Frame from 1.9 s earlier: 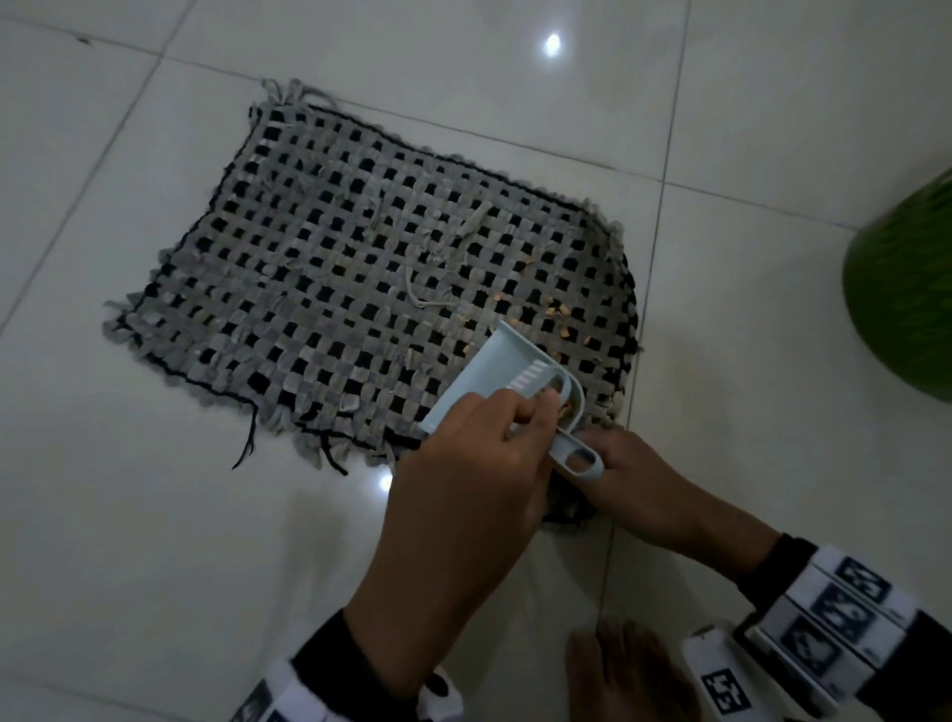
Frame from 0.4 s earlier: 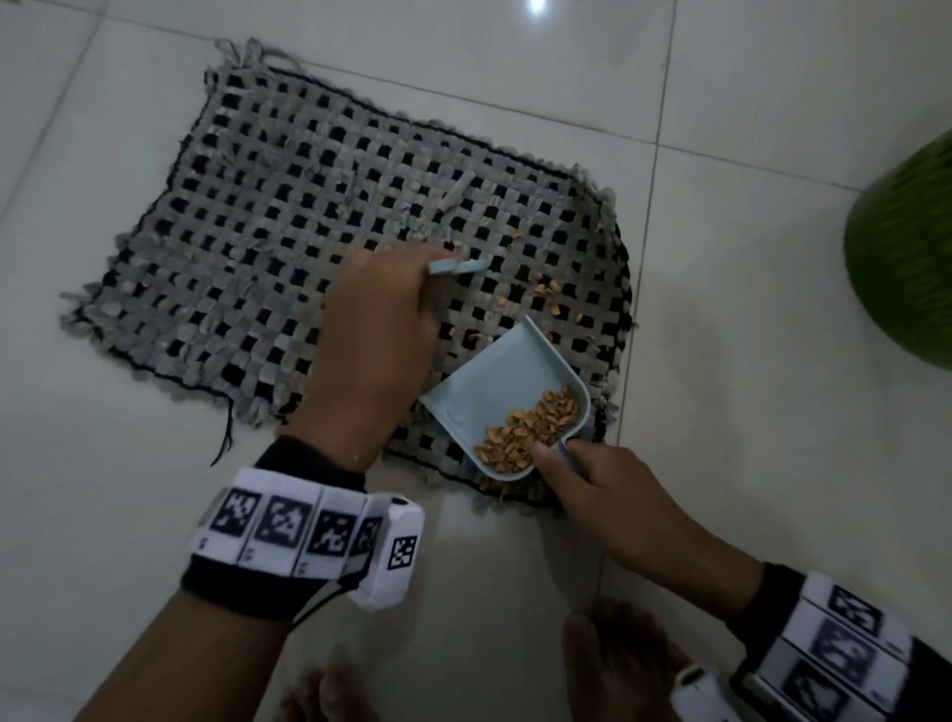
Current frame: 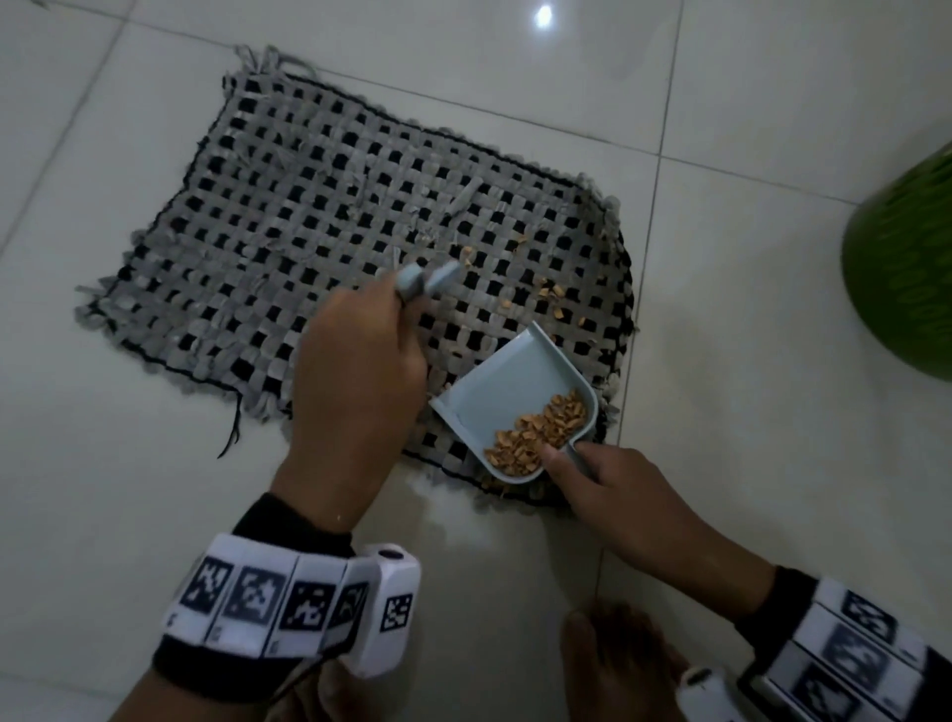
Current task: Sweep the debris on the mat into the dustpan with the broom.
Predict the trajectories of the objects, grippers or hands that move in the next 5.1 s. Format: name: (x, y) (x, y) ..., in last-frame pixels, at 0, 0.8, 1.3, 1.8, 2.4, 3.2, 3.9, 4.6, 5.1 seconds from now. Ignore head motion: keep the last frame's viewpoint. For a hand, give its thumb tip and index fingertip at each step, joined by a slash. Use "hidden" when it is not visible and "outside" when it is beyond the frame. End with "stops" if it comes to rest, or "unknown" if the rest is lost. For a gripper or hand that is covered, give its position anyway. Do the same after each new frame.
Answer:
small light blue dustpan: (519, 405) (546, 411) (553, 418) (548, 403) (565, 412) (572, 424) (569, 426) (571, 422) (566, 407)
small light blue hand brush: (424, 283) (478, 353) (428, 348) (602, 424) (531, 368) (452, 345) (439, 307) (535, 362) (597, 418)
pile of orange-brown debris: (537, 436) (567, 441) (580, 442) (579, 441) (578, 440) (601, 448) (597, 449) (595, 449) (617, 427)
left hand: (412, 297)/(420, 283) (471, 387)/(466, 342) (435, 372)/(424, 375) (597, 480)/(593, 414) (544, 402)/(532, 359) (462, 367)/(454, 348) (438, 330)/(428, 319) (534, 394)/(528, 359) (592, 465)/(584, 410)
right hand: (542, 445)/(569, 495) (577, 446)/(606, 491) (590, 446)/(606, 484) (589, 443)/(621, 481) (590, 443)/(602, 476) (613, 446)/(623, 487) (610, 449)/(619, 487) (609, 450)/(610, 482) (608, 450)/(633, 496)

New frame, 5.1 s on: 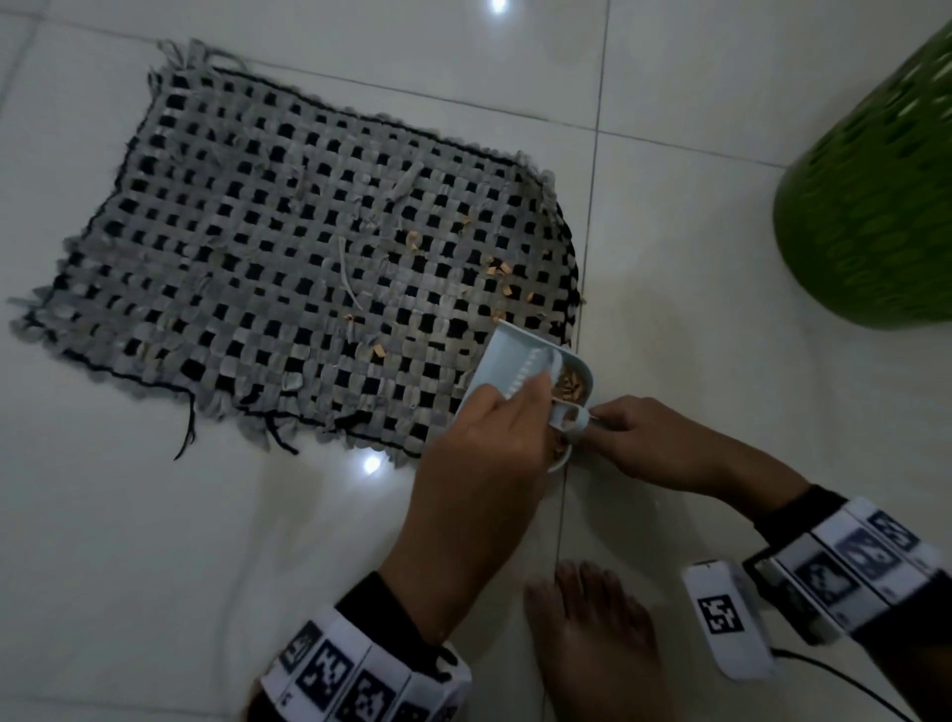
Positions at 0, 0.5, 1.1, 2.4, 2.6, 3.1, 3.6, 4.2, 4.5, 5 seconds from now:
small light blue dustpan: (518, 381) (522, 365) (419, 343) (439, 359) (425, 364) (431, 363) (454, 378) stops
small light blue hand brush: (543, 387) (543, 367) (393, 339) (392, 323) (292, 293) (333, 291) (367, 327) (419, 366) (346, 327) (345, 316)
pile of orange-brown debris: (567, 396) (562, 400) (443, 373) (453, 384) (452, 385) (454, 386) (476, 399) stops
left hand: (540, 433)/(531, 381) (544, 398)/(533, 365) (389, 346)/(384, 323) (400, 331)/(404, 330) (305, 299)/(308, 352) (354, 300)/(348, 356) (381, 336)/(386, 352) (433, 371)/(429, 392) (354, 334)/(367, 355) (354, 324)/(367, 333)
right hand: (559, 418)/(586, 460) (563, 416)/(585, 458) (446, 383)/(461, 422) (461, 389)/(488, 430) (457, 389)/(488, 428) (458, 390)/(495, 429) (486, 404)/(521, 455) (485, 403)/(512, 443) (487, 403)/(515, 447) (491, 405)/(526, 447)

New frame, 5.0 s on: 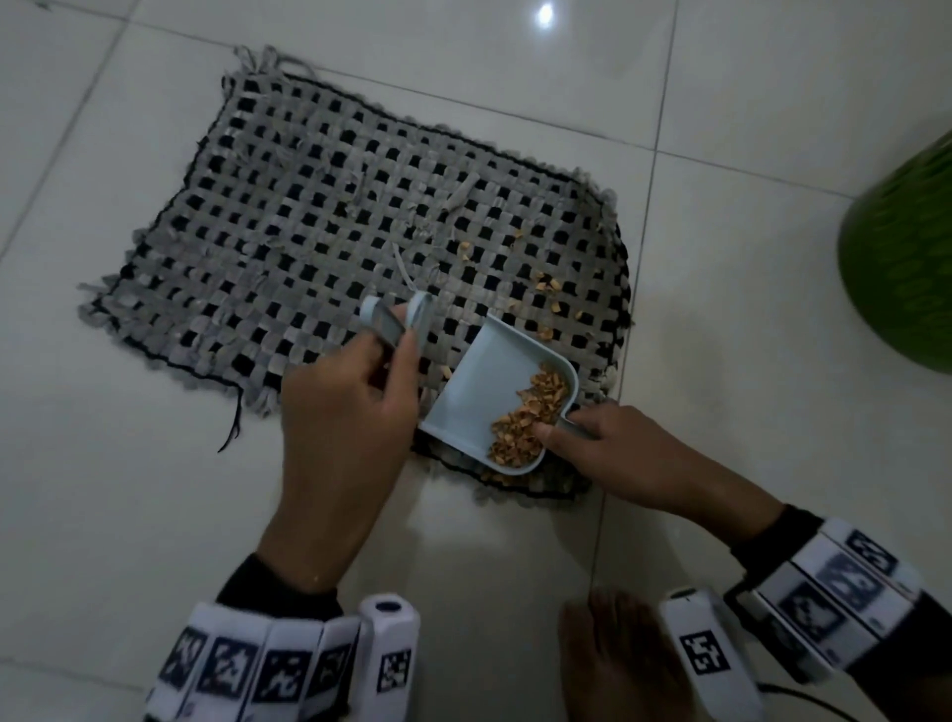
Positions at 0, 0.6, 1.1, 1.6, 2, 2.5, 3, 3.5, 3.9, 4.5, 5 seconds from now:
small light blue dustpan: (501, 396) (511, 399) (521, 404) (525, 404) (521, 405) (517, 389) (524, 395) (497, 374) (502, 367) (480, 353) (484, 357)
small light blue hand brush: (402, 325) (406, 341) (444, 366) (472, 382) (444, 369) (539, 419) (488, 360) (541, 393) (524, 379) (476, 213) (504, 214)
pile of orange-brown debris: (527, 418) (537, 421) (545, 426) (546, 427) (544, 428) (567, 406) (539, 422) (557, 383) (541, 397) (486, 379) (492, 382)
left hand: (411, 334)/(420, 343) (420, 348)/(416, 401) (462, 379)/(451, 428) (477, 398)/(467, 407) (451, 384)/(444, 416) (550, 447)/(546, 405) (485, 385)/(481, 340) (528, 424)/(530, 378) (518, 401)/(518, 360) (452, 224)/(473, 207) (489, 201)/(509, 226)
right hand: (535, 424)/(569, 470) (546, 427)/(575, 463) (550, 431)/(571, 467) (549, 430)/(574, 468) (550, 431)/(590, 472) (548, 431)/(600, 471) (552, 428)/(567, 469) (531, 416)/(569, 464) (531, 419)/(567, 467) (485, 394)/(512, 452) (493, 395)/(520, 451)

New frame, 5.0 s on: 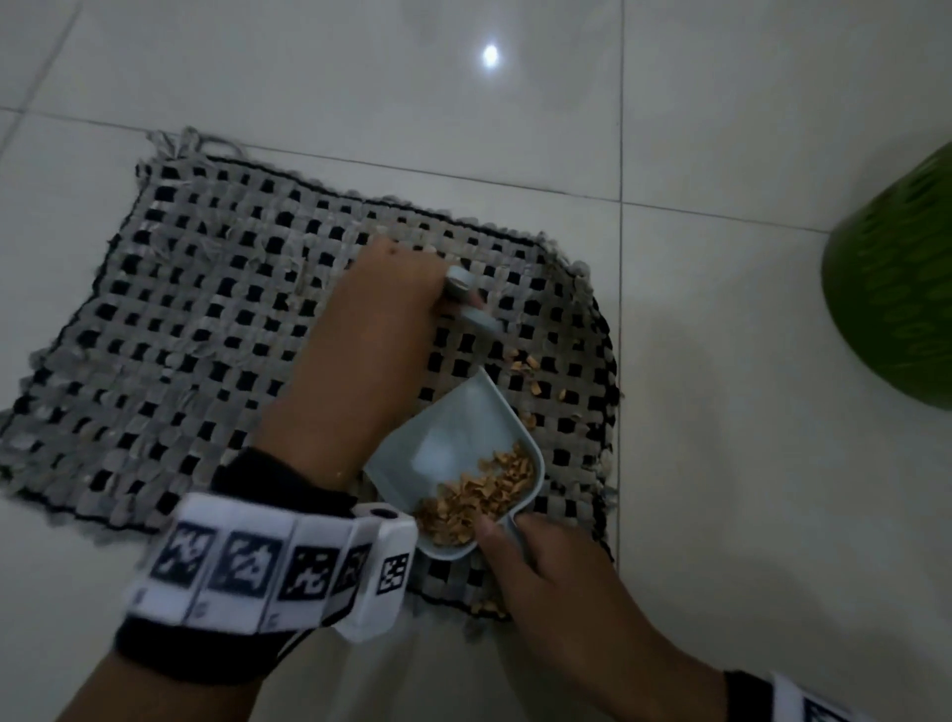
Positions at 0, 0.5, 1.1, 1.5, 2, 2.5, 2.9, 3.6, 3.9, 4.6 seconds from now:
small light blue dustpan: (460, 467) (455, 466) (466, 498) (492, 525) (503, 526) stops
small light blue hand brush: (466, 305) (455, 331) (511, 333) (493, 340) (545, 347) (546, 340) (533, 324) (526, 354) (553, 361) (555, 366)
pile of orange-brown debris: (473, 497) (473, 496) (488, 530) (509, 558) (517, 557) (516, 556) (514, 558) (515, 560) (517, 559) (521, 565)
left hand: (446, 297)/(473, 314) (436, 302)/(468, 309) (470, 320)/(523, 326) (467, 315)/(487, 330) (491, 352)/(554, 335) (499, 343)/(556, 333) (482, 316)/(540, 314) (486, 344)/(540, 350) (499, 355)/(555, 361) (510, 350)/(570, 365)
right hand: (475, 517)/(515, 580) (477, 517)/(513, 580) (491, 549)/(516, 604) (522, 576)/(544, 622) (528, 578)/(541, 608) (525, 579)/(547, 613) (525, 580)/(558, 622) (528, 581)/(557, 628) (528, 582)/(561, 630) (534, 589)/(559, 631)

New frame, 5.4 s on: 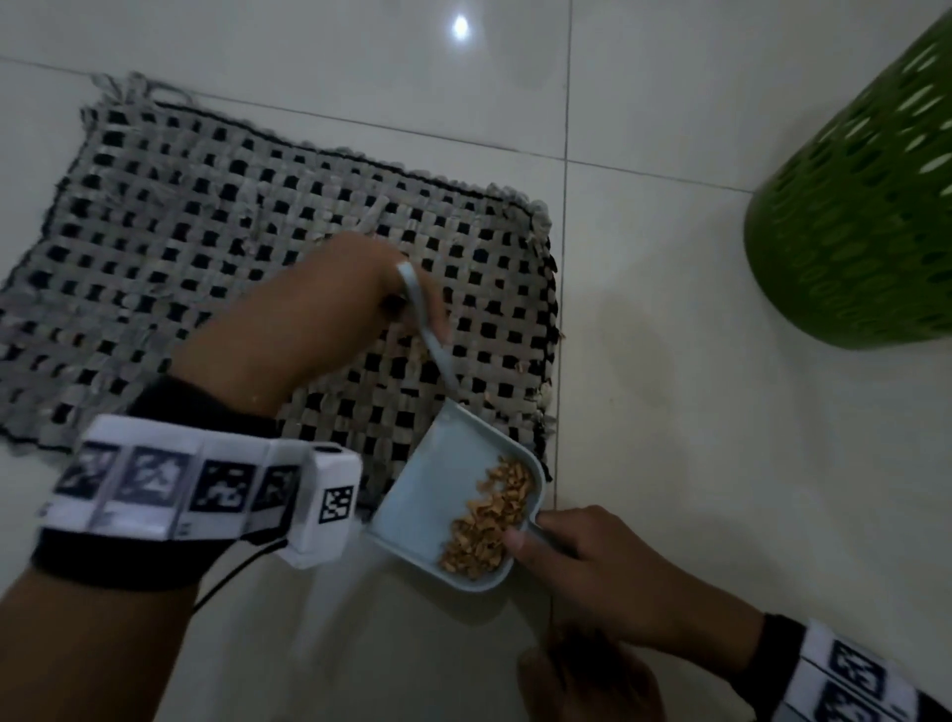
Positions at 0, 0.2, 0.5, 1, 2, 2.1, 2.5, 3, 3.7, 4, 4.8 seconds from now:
small light blue dustpan: (458, 496) (484, 516) (486, 529) (474, 540) (457, 394) (457, 396) (465, 395) (459, 400) (481, 397) (459, 402) (459, 403)
small light blue hand brush: (427, 330) (461, 312) (474, 363) (470, 346) (353, 241) (364, 260) (421, 307) (364, 266) (462, 334) (346, 287) (326, 285)
pile of orange-brown debris: (486, 518) (514, 534) (518, 543) (507, 555) (479, 417) (481, 420) (480, 421) (481, 427) (490, 423) (483, 425) (481, 425)
left hand: (420, 307)/(432, 318) (450, 292)/(478, 302) (486, 343)/(484, 353) (470, 322)/(476, 336) (344, 245)/(338, 251) (353, 268)/(355, 260) (421, 330)/(402, 362) (364, 279)/(354, 324) (453, 350)/(450, 376) (359, 299)/(355, 347) (348, 298)/(345, 345)
right hand: (507, 532)/(530, 570) (537, 546)/(565, 584) (543, 556)/(586, 590) (532, 565)/(576, 604) (494, 423)/(543, 465) (494, 424)/(541, 468) (492, 425)/(537, 468) (492, 428)/(528, 470) stops

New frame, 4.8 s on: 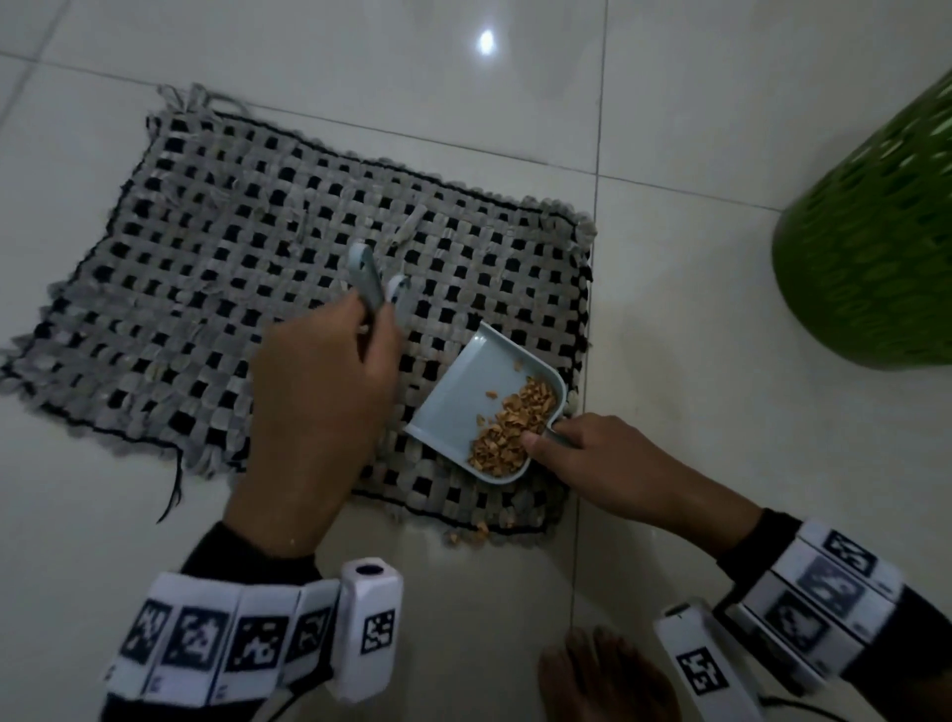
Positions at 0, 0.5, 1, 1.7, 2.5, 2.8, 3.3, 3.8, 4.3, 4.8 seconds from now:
small light blue dustpan: (489, 405) (501, 403) (511, 402) (404, 357) (398, 356) (398, 356) (400, 356) (407, 357) (442, 486) (429, 478)
small light blue hand brush: (375, 287) (468, 322) (490, 347) (345, 227) (338, 245) (311, 255) (329, 268) (382, 353) (211, 490) (49, 546)
pile of orange-brown debris: (510, 427) (512, 427) (521, 421) (424, 378) (417, 377) (416, 377) (415, 378) (423, 385) (468, 509) (453, 504)
left hand: (395, 300)/(388, 345) (471, 336)/(464, 371) (498, 363)/(490, 383) (328, 224)/(351, 206) (313, 248)/(333, 235) (289, 266)/(306, 243) (313, 281)/(323, 294) (374, 365)/(381, 346) (202, 489)/(212, 458) (46, 527)/(39, 491)
right hand: (520, 432)/(556, 475) (519, 432)/(556, 476) (524, 432)/(570, 475) (433, 377)/(465, 426) (424, 383)/(470, 423) (424, 384)/(467, 426) (423, 383)/(470, 425) (430, 388)/(467, 435) (487, 528)/(527, 569) (473, 525)/(506, 563)

